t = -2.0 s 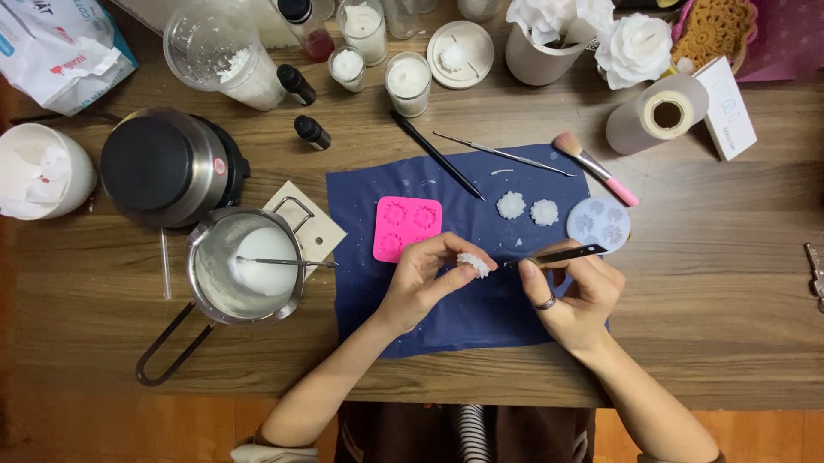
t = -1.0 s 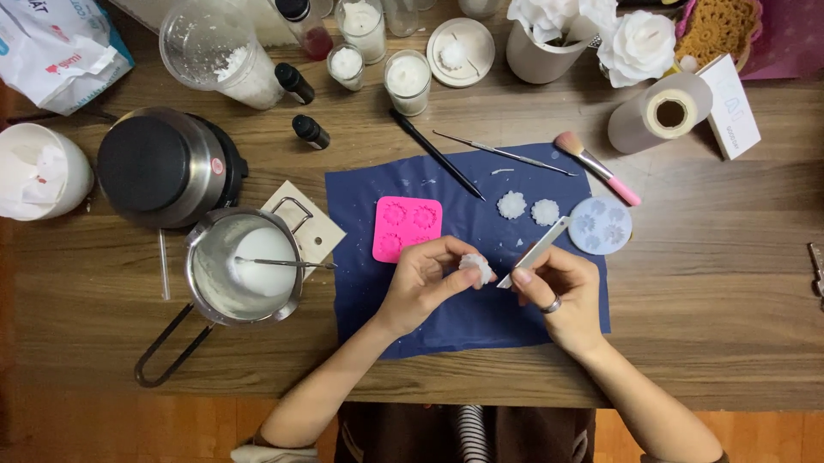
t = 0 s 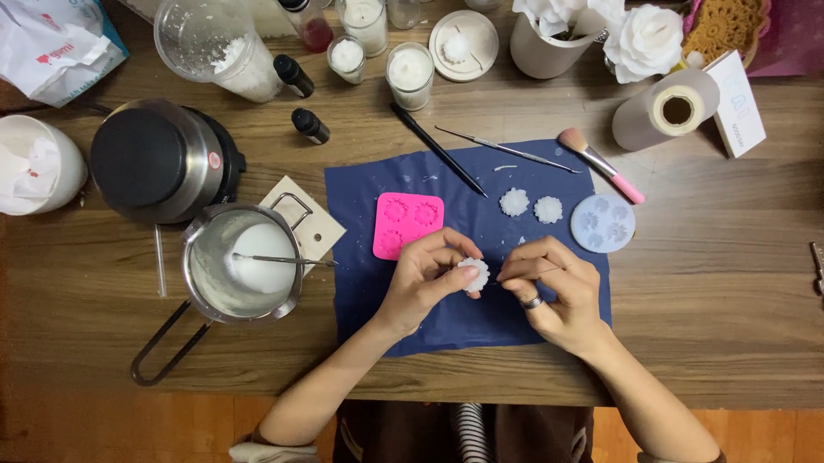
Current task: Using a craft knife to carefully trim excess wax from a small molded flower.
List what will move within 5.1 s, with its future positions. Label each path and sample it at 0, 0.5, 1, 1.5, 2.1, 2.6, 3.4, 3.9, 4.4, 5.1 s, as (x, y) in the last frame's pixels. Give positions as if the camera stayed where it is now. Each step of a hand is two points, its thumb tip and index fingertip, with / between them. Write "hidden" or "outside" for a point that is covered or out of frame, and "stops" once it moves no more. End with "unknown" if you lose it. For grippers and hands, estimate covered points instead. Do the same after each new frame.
flat metal craft knife: (530, 274) (529, 276) (529, 278) (530, 279) (530, 282) (529, 282) (524, 287) (520, 293) (520, 296) (527, 289)

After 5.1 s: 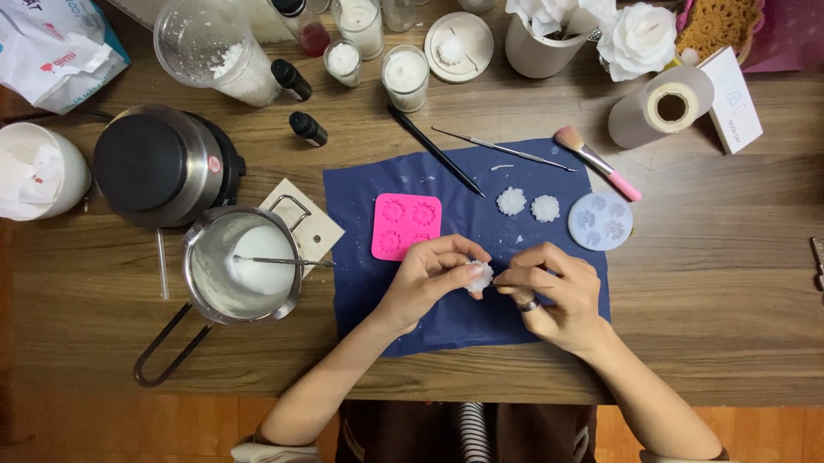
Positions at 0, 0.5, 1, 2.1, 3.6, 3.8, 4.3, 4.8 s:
flat metal craft knife: (523, 287) (516, 294) (511, 297) (517, 294) (505, 305) (499, 308) stops
right hand: (505, 278)/(498, 284) (505, 276)/(497, 287) (506, 277)/(498, 286) (515, 276)/(502, 288) (515, 303)/(497, 288) (512, 303)/(497, 289) (514, 295)/(493, 288) (514, 295)/(494, 288)

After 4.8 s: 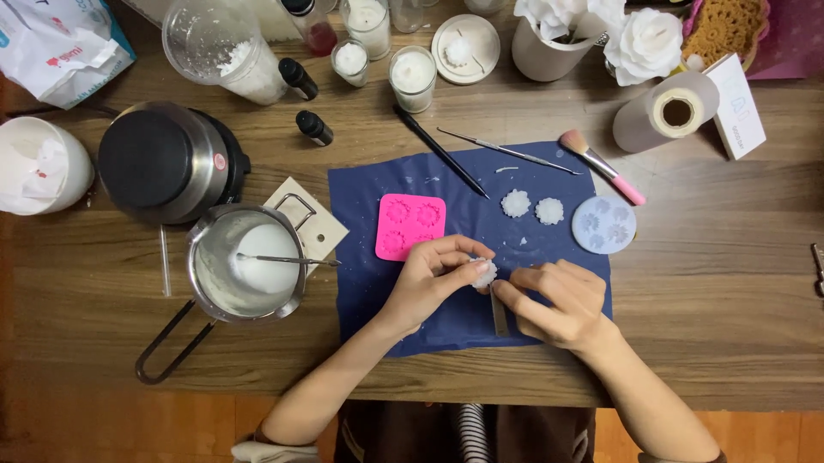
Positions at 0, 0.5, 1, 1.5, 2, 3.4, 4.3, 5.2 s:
white molded wax flower: (482, 273) (480, 271) (480, 269) (472, 256) (481, 274) (491, 297) (489, 301) (477, 281)
flat metal craft knife: (498, 313) (496, 312) (483, 317) (523, 278) (558, 245) (519, 267) (521, 266) (544, 260)
left hand: (489, 267)/(494, 255) (490, 265)/(495, 254) (487, 263)/(492, 252) (474, 252)/(480, 232) (486, 275)/(487, 266) (498, 301)/(504, 297) (495, 306)/(501, 299) (492, 296)/(492, 276)
right hand: (519, 297)/(499, 290) (516, 296)/(496, 289) (508, 286)/(490, 287) (525, 287)/(520, 278) (530, 265)/(535, 271) (512, 291)/(509, 306) (515, 282)/(514, 299) (524, 281)/(518, 294)

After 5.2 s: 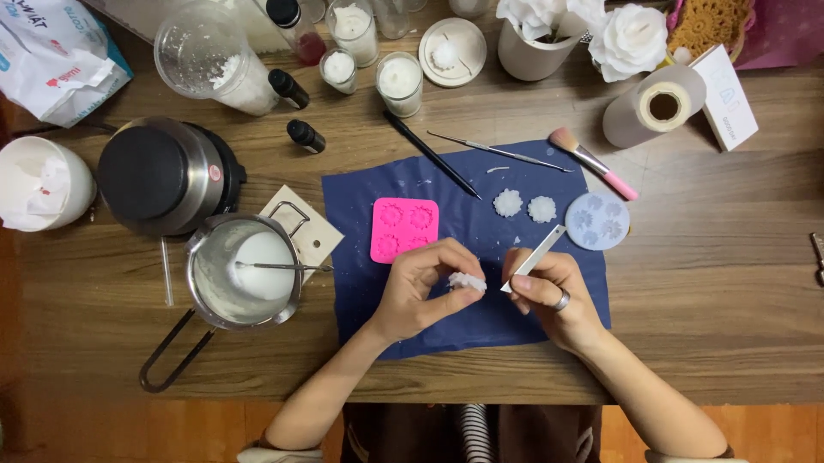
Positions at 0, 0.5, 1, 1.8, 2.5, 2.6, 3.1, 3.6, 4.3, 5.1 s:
white molded wax flower: (467, 282) (471, 279) (469, 279) (476, 292) (475, 250) (472, 239) (474, 265) (475, 270) (470, 265) (471, 272)
flat metal craft knife: (534, 258) (527, 263) (546, 261) (529, 266) (534, 253) (536, 248) (541, 243) (539, 243) (539, 245) hidden
left hand: (482, 296)/(481, 276) (486, 291)/(488, 273) (482, 292)/(484, 277) (491, 301)/(494, 291) (463, 266)/(473, 227) (466, 267)/(466, 213) (482, 285)/(475, 246) (485, 282)/(478, 252) (476, 282)/(474, 247) (477, 282)/(477, 237)
right hand: (514, 280)/(509, 293) (510, 284)/(500, 293) (507, 275)/(502, 286) (506, 289)/(500, 293) (514, 273)/(506, 280) (518, 266)/(509, 275) (522, 259)/(516, 270) (520, 261)/(511, 271) (513, 262)/(509, 267) (507, 269)/(502, 268)

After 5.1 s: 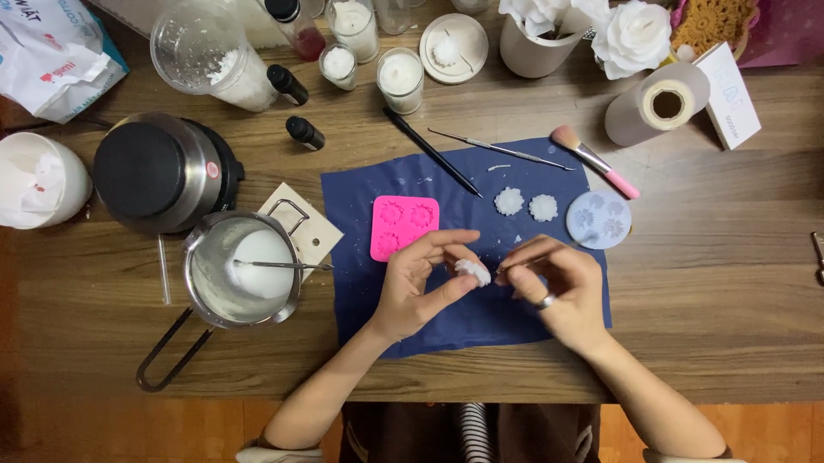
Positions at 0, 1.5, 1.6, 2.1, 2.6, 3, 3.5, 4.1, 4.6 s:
white molded wax flower: (472, 271) (479, 283) (479, 283) (480, 286) (481, 287) (481, 287) (483, 290) stops
left hand: (478, 281)/(479, 235) (488, 291)/(492, 279) (488, 291)/(492, 279) (488, 292)/(492, 281) (489, 291)/(494, 282) (491, 293)/(495, 282) (491, 295)/(498, 286) stops
right hand: (508, 268)/(503, 267) (505, 271)/(497, 291) (504, 271)/(497, 291) (504, 272)/(499, 291) stops

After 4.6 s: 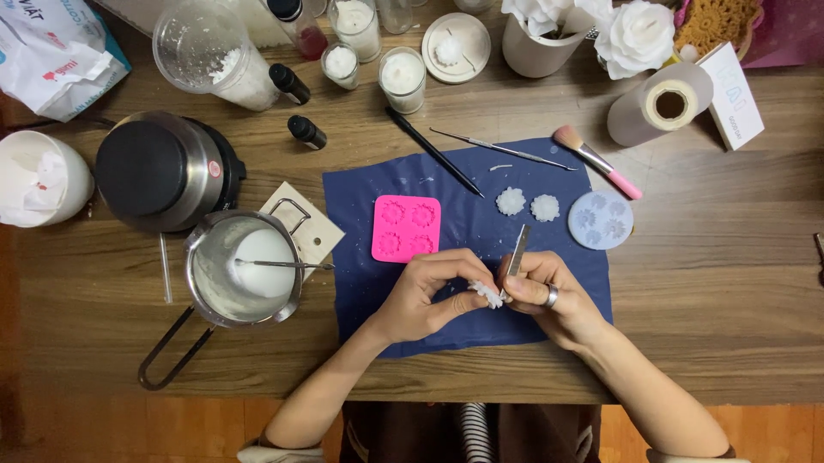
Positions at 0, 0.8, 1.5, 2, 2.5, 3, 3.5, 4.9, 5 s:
left hand: (494, 299)/(501, 290) (495, 296)/(504, 290) (495, 295)/(505, 286) (494, 296)/(501, 286) (495, 297)/(502, 289) (496, 299)/(503, 293) (499, 310)/(502, 307) (496, 299)/(501, 291) (497, 301)/(503, 292)

